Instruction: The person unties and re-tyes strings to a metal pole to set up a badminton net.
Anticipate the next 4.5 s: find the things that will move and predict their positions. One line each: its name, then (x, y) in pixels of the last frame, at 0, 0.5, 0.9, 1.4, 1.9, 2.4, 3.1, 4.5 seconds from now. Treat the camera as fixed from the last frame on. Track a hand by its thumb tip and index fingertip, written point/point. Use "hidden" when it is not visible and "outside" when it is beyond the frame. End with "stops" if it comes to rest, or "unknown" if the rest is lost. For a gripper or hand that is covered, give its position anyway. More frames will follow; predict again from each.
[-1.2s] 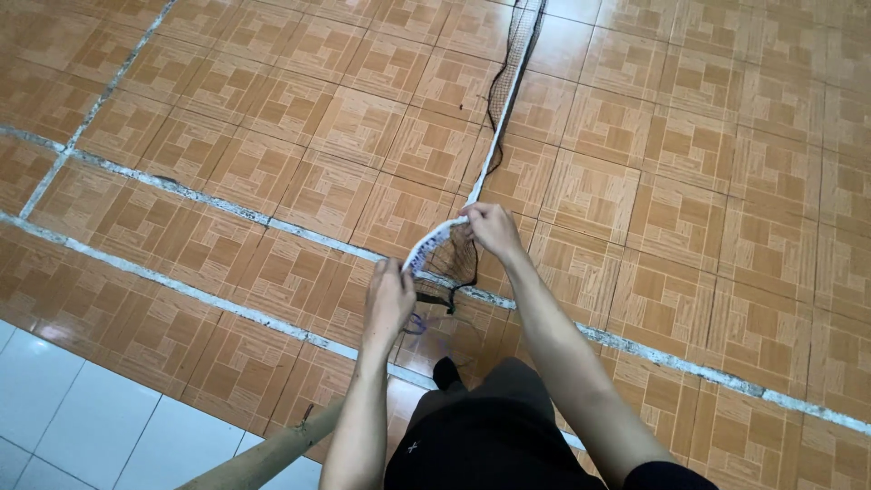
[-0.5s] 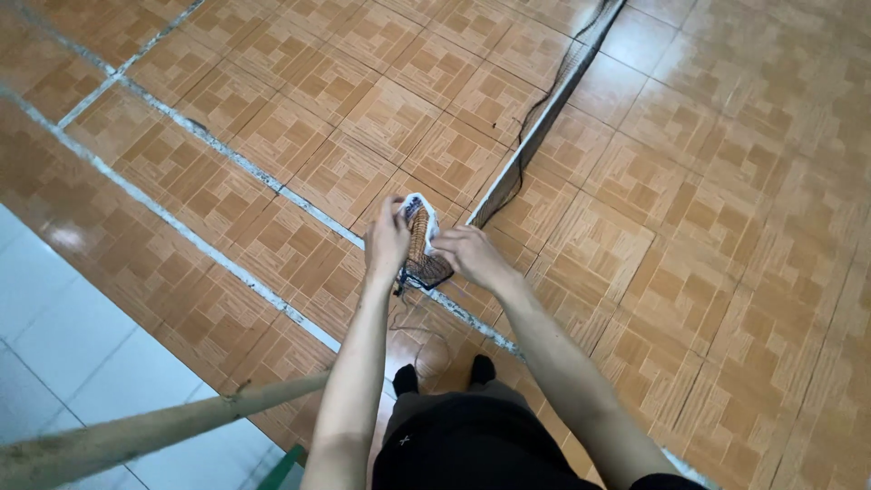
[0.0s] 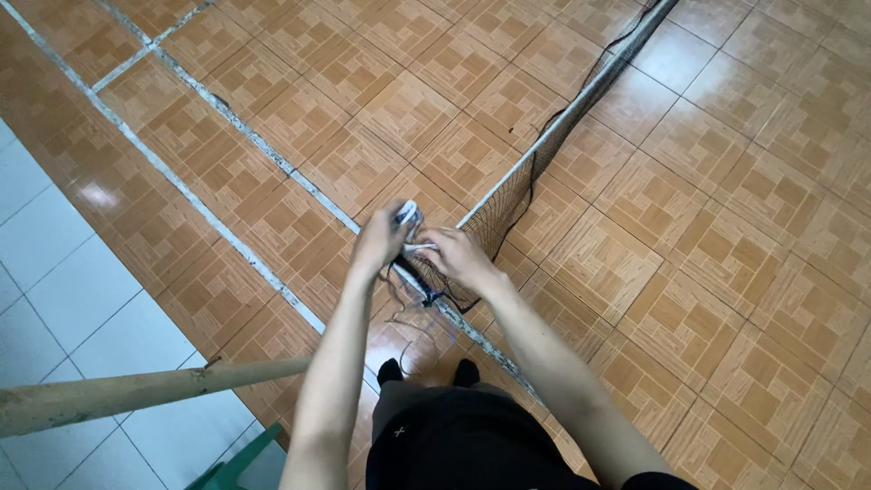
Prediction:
black badminton net with white top band: (470, 229) (458, 237) (487, 199) (489, 213) (502, 188) (574, 144) (543, 173) (600, 136)
left hand: (415, 226)/(413, 206) (402, 231)/(399, 208) (460, 180)/(451, 170) (460, 215)/(459, 183) (470, 157)/(451, 126) (545, 138)/(520, 102) (497, 173)/(501, 138) (553, 104)/(548, 75)
right hand: (421, 250)/(416, 243) (469, 216)/(465, 214) (458, 211)/(452, 210) (471, 205)/(476, 188) (523, 171)/(516, 171) (526, 160)/(519, 161) (553, 140)/(549, 141) (608, 120)/(599, 120)

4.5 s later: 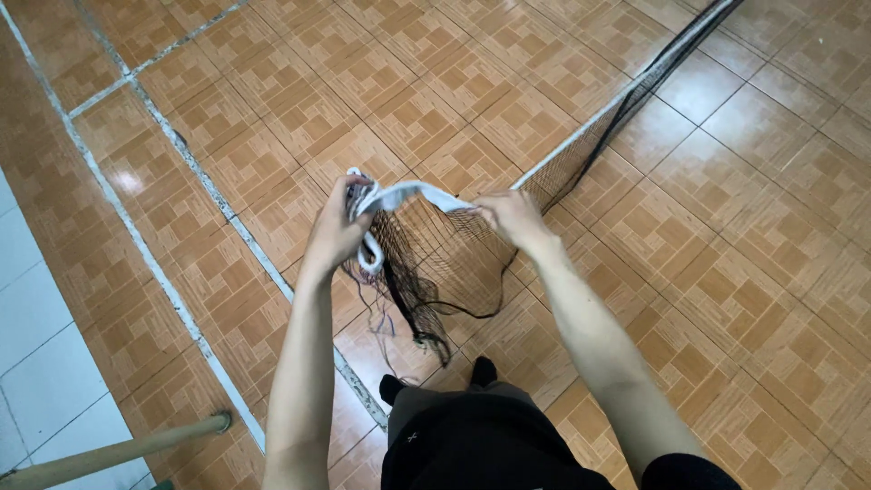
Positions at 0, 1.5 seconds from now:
black badminton net with white top band: (456, 238) (487, 193)
left hand: (377, 215)/(373, 181) (443, 171)/(439, 146)
right hand: (482, 210)/(474, 210) (513, 162)/(506, 164)

